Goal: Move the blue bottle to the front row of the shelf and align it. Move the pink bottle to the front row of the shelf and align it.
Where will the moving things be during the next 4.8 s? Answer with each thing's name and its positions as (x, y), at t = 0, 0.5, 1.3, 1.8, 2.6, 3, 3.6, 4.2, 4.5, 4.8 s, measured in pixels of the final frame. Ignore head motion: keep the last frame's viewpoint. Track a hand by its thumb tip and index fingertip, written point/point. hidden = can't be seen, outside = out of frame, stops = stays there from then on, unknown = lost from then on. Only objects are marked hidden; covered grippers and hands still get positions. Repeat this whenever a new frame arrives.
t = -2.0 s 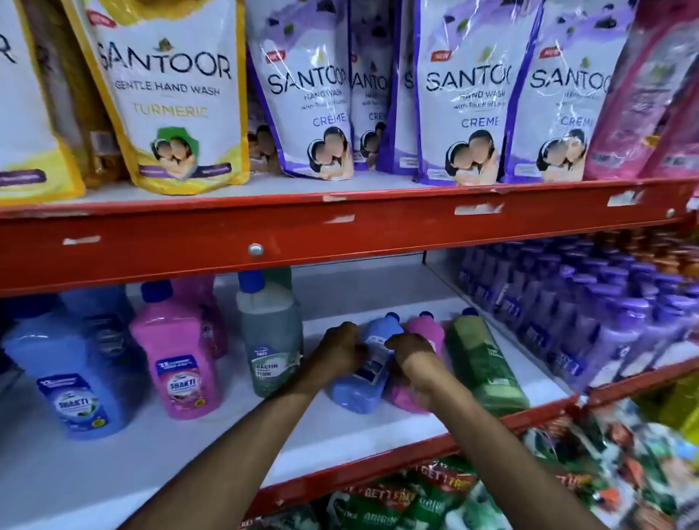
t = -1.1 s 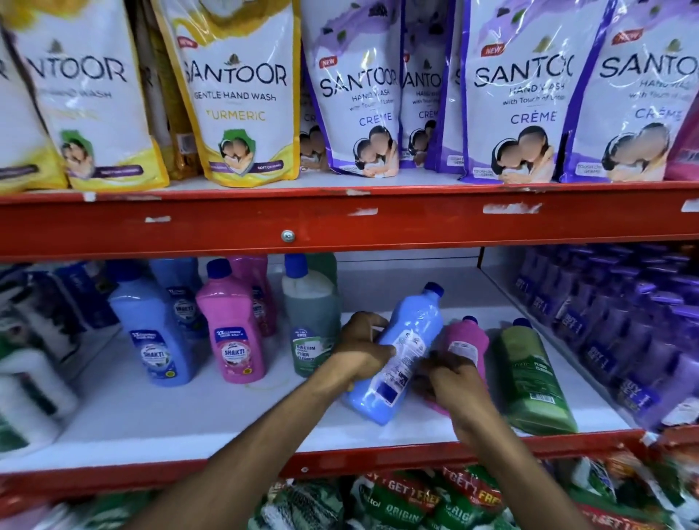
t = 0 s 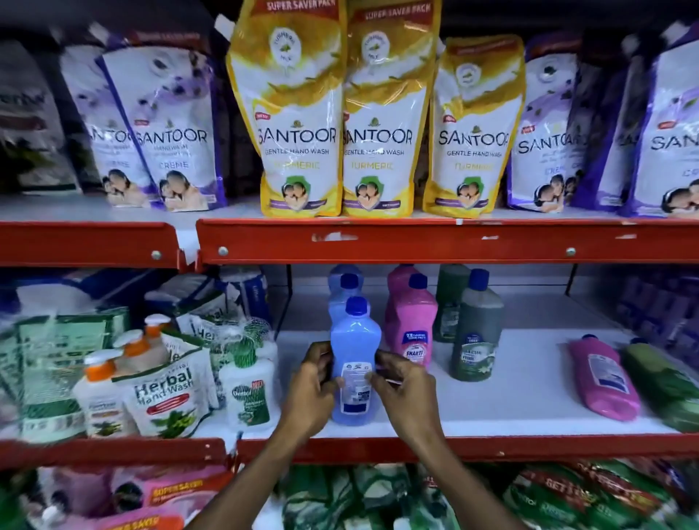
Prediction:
pink cleaner bottle: (604, 377) (604, 377) (604, 377) (604, 377) (604, 377) (604, 377) (604, 377) (591, 372) (580, 351) (495, 341)
left hand: (336, 381)/(342, 347) (327, 390)/(339, 361) (328, 400)/(326, 363) (351, 413)/(341, 383) (342, 418)/(338, 388) (352, 417)/(353, 381) (581, 375)/(569, 351) (596, 369)/(587, 366) (580, 368)/(568, 341) (492, 370)/(490, 339)
right hand: (370, 374)/(366, 350) (372, 391)/(375, 375) (352, 419)/(362, 379) (370, 402)/(367, 378) (369, 415)/(367, 390) (431, 404)/(432, 367) (638, 385)/(636, 391) (619, 380)/(614, 372) (601, 372)/(600, 349) (519, 374)/(520, 340)

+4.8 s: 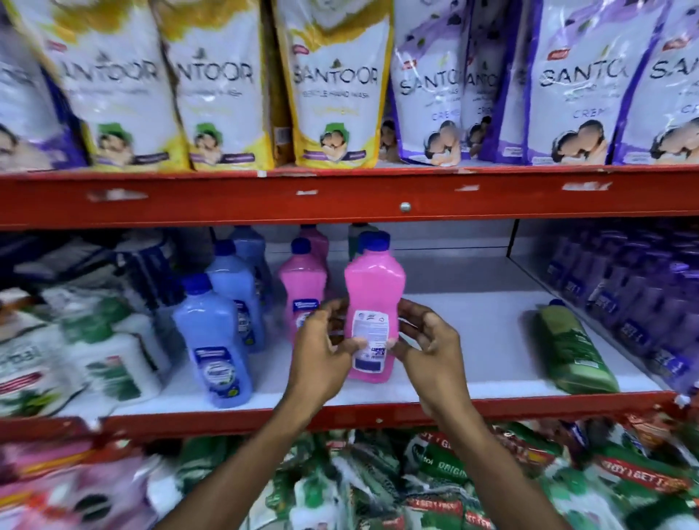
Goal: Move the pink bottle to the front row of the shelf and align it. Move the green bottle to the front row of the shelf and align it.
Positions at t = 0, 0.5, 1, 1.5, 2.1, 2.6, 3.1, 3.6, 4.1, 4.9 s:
pink cleaner bottle: (374, 308) (306, 329) (309, 331) (303, 333) (304, 333) (304, 335) (302, 337) stops
green cleaner bottle: (572, 348) (572, 348) (572, 348) (572, 348) (572, 348) (572, 348) (572, 348) (572, 348) (572, 348) (500, 321)
left hand: (363, 339)/(360, 306) (302, 358)/(293, 329) (283, 361)/(297, 326) (270, 369)/(293, 357) (290, 368)/(275, 348) (292, 381)/(285, 352) (293, 383)/(286, 355) (322, 382)/(327, 367) (535, 341)/(527, 332) (499, 333)/(489, 311)
right hand: (390, 342)/(395, 307) (323, 359)/(323, 323) (326, 370)/(329, 350) (300, 382)/(304, 340) (316, 369)/(314, 334) (316, 380)/(314, 353) (314, 383)/(315, 355) (416, 363)/(410, 348) (606, 344)/(607, 328) (522, 345)/(522, 320)

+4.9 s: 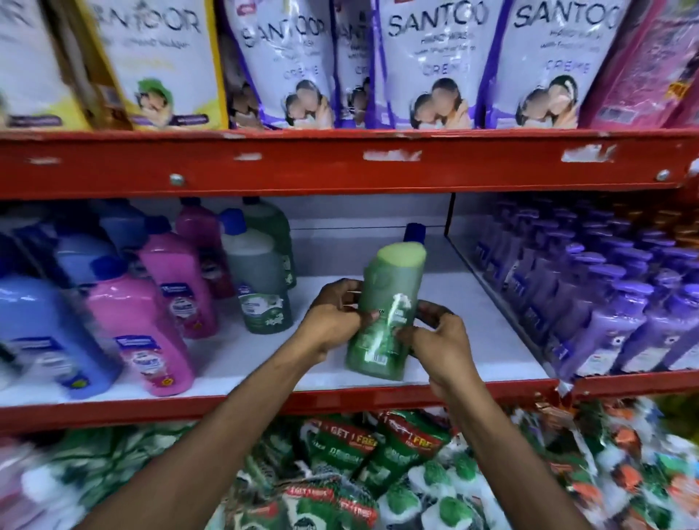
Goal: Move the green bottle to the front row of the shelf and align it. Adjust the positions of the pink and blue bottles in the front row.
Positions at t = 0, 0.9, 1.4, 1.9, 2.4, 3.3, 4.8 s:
green cleaner bottle: (388, 306) (249, 315) (242, 315) (248, 314) (248, 316) (252, 320) (250, 322)
left hand: (373, 319)/(370, 296) (236, 348)/(222, 311) (201, 341)/(229, 333) (230, 358)/(225, 326) (238, 371)/(229, 347) (242, 383)/(235, 358) (138, 383)/(139, 365)
right hand: (396, 332)/(404, 305) (263, 349)/(281, 324) (231, 382)/(253, 322) (259, 365)/(263, 321) (264, 374)/(269, 333) (269, 376)/(274, 346) (168, 386)/(167, 360)

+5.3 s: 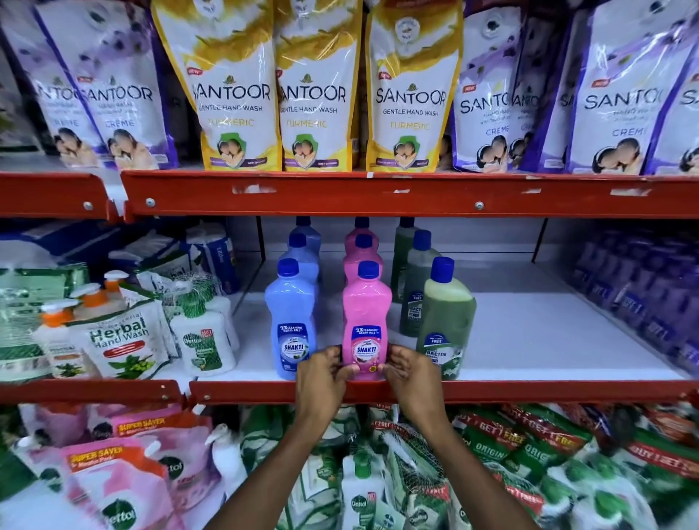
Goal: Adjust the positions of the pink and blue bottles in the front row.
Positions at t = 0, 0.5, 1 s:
left hand: (362, 369)/(355, 353) (329, 376)/(323, 362) (288, 369)/(285, 346)
right hand: (380, 370)/(380, 349) (372, 380)/(376, 357) (309, 367)/(306, 348)

